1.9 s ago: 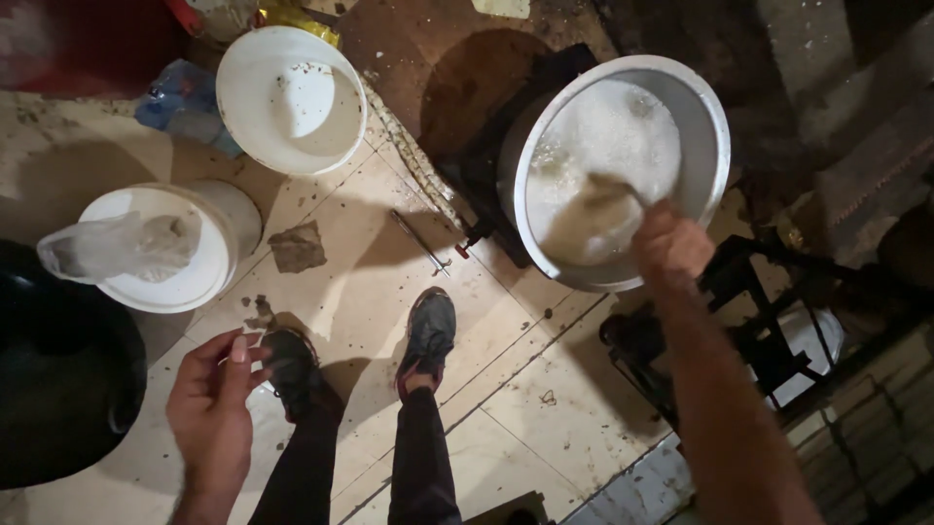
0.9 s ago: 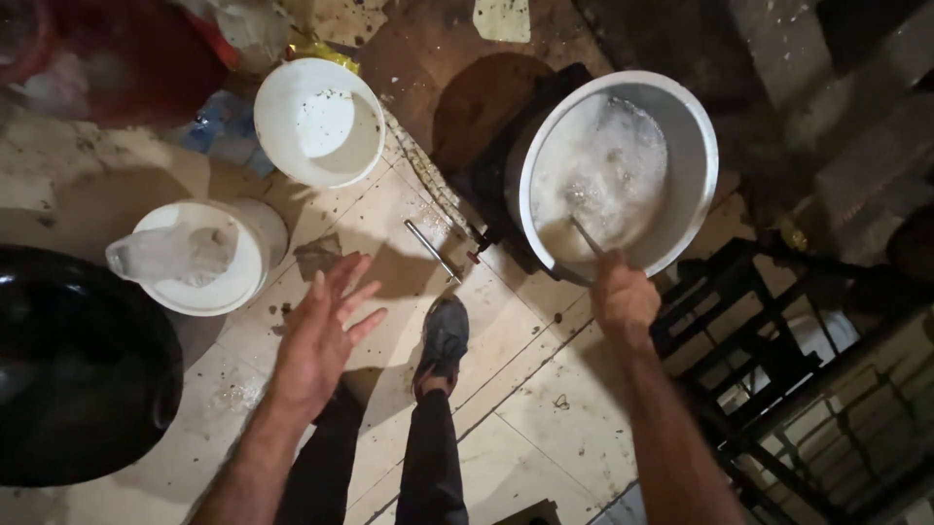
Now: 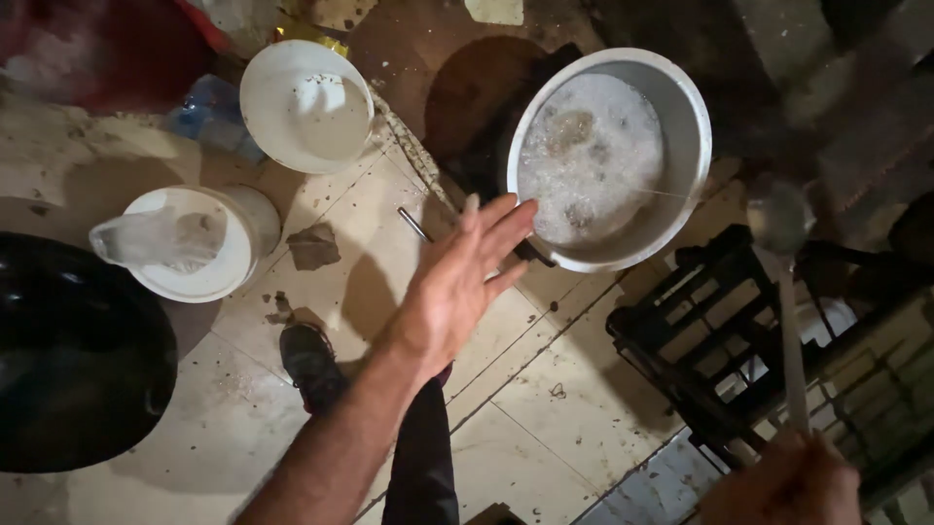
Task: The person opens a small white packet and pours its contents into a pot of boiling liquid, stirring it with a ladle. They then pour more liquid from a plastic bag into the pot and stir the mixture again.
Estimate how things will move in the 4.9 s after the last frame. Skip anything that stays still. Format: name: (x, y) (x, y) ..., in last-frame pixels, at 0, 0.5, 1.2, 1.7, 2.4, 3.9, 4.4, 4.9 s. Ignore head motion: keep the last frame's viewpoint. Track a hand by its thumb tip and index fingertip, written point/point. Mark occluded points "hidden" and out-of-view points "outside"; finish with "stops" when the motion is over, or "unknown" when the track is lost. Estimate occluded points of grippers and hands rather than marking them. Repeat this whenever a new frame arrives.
metal ladle: (788, 306) (838, 340) (803, 345) (734, 360) (824, 343) hidden hidden (796, 339)
left hand: (464, 212)/(507, 195) (542, 226)/(561, 194) (573, 216)/(585, 210) (564, 203)/(607, 216) (626, 251)/(617, 223) (486, 205)/(535, 199) (510, 206)/(557, 209) (538, 269)/(493, 186)
right hand: (799, 438)/(797, 441) (819, 480)/(819, 475) (818, 475)/(822, 493) (813, 453)/(794, 449) (800, 465)/(787, 474) unknown

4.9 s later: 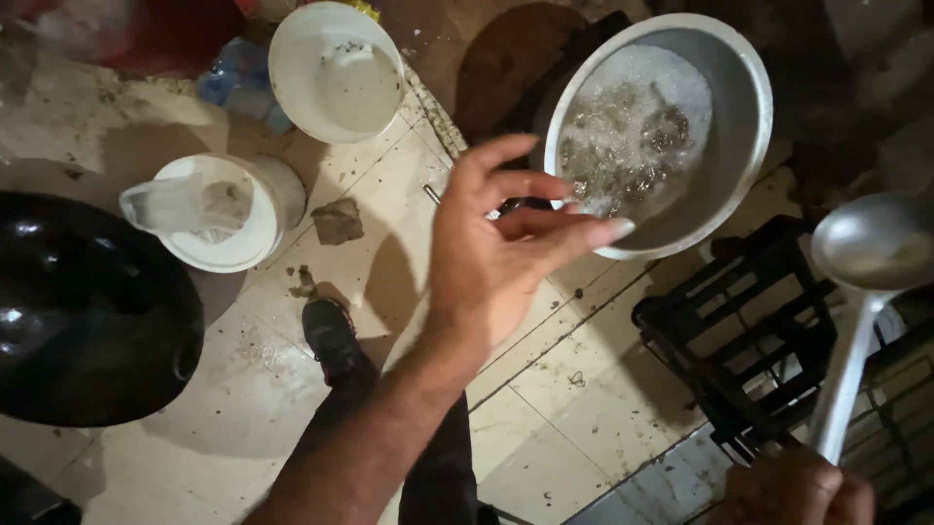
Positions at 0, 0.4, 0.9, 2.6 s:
metal ladle: (855, 335) (787, 310) (705, 248) (694, 185)
left hand: (591, 236)/(545, 144) (504, 236)/(445, 155) (461, 259)/(405, 191) (309, 231)/(323, 233)
right hand: (830, 454)/(803, 462) (790, 424)/(760, 441) (728, 312)/(724, 331) (724, 178)/(728, 206)

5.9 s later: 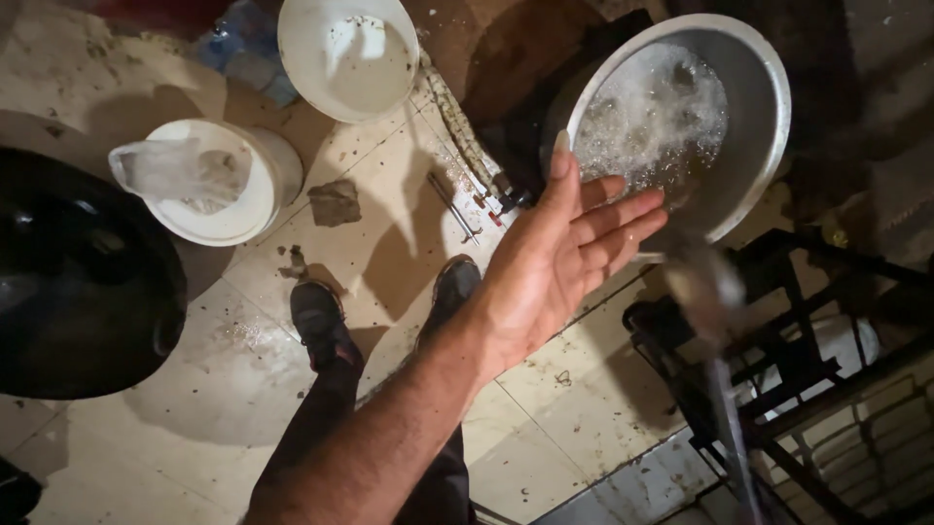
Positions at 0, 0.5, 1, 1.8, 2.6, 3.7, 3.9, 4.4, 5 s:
metal ladle: hidden (858, 336) (608, 205) (374, 82) (330, 14) stops
red gas valve knob: (496, 219) (496, 219) (496, 219) hidden (480, 174) (475, 180) (471, 174) stops
left hand: (553, 164)/(616, 184) (556, 246)/(542, 182) (435, 233)/(399, 161) (117, 184)/(58, 151) (298, 242)/(287, 231) (204, 130)/(180, 111) (205, 139)/(180, 132) (127, 165)/(142, 163) (98, 234)/(66, 151)

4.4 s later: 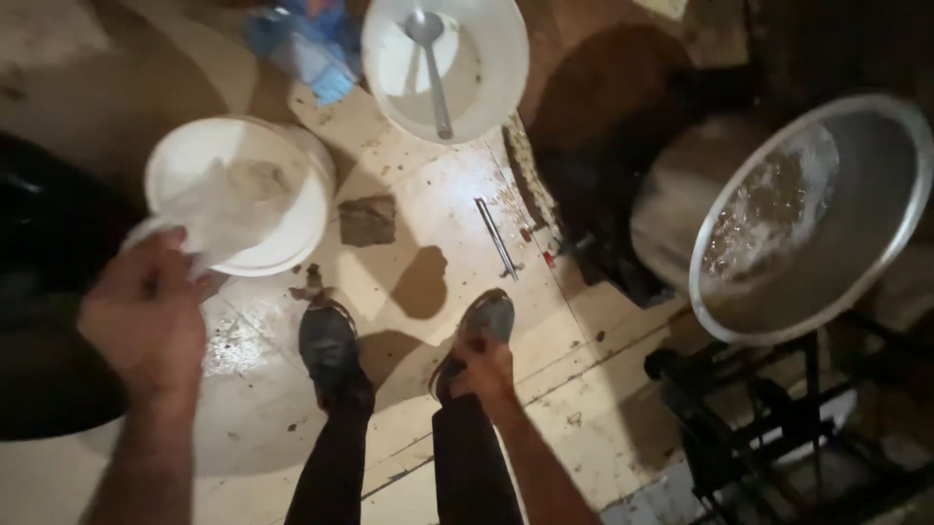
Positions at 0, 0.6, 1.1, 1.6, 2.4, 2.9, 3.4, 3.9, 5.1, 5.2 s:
small clear plastic bag: (216, 214) (284, 262) (366, 348) (470, 383) (623, 391) (571, 378) (602, 479) outside hidden hidden
left hand: (170, 244)/(188, 237) (119, 376)/(104, 267) outside/(310, 479) outside outside outside/(748, 448) unknown
right hand: (457, 341)/(463, 336) (195, 388)/(155, 344) (305, 430)/(315, 446) (465, 473)/(478, 462) (751, 514)/(750, 496) outside outside unknown

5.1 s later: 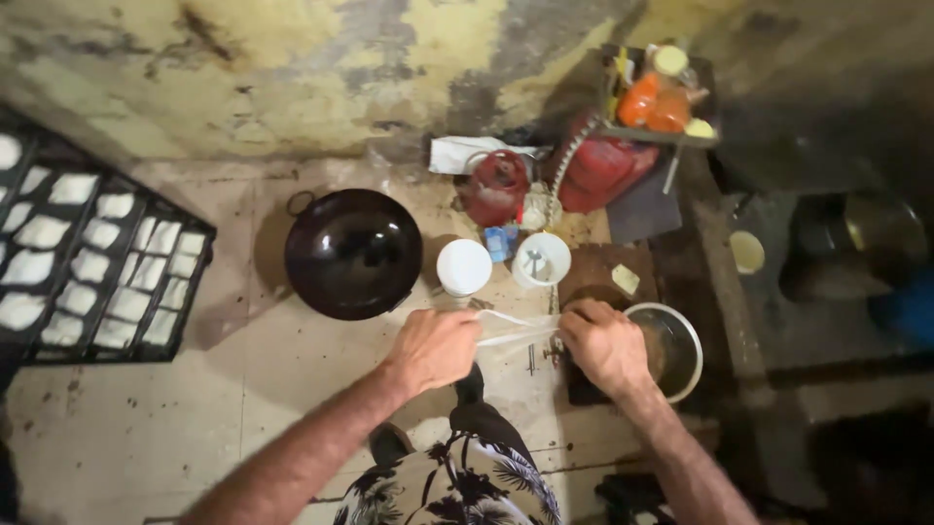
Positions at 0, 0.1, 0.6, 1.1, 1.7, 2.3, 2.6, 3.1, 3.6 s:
small clear plastic bag: (514, 330) (509, 332) (467, 308) (459, 118) (477, 290) (544, 283) (528, 247) (501, 232) (547, 229)
left hand: (469, 342)/(471, 335) (464, 351)/(455, 338) (421, 304)/(413, 298) (407, 189)/(402, 204) (470, 256)/(469, 262) (541, 265)/(536, 257) (528, 229)/(534, 223) (511, 215)/(512, 210) (542, 222)/(540, 228)
right hand: (562, 334)/(568, 328) (561, 322)/(565, 315) (542, 321)/(543, 324) (496, 201)/(500, 229) (499, 265)/(489, 257) (558, 265)/(550, 266) (539, 244)/(536, 240) (509, 225)/(518, 227) (555, 262)/(556, 267)

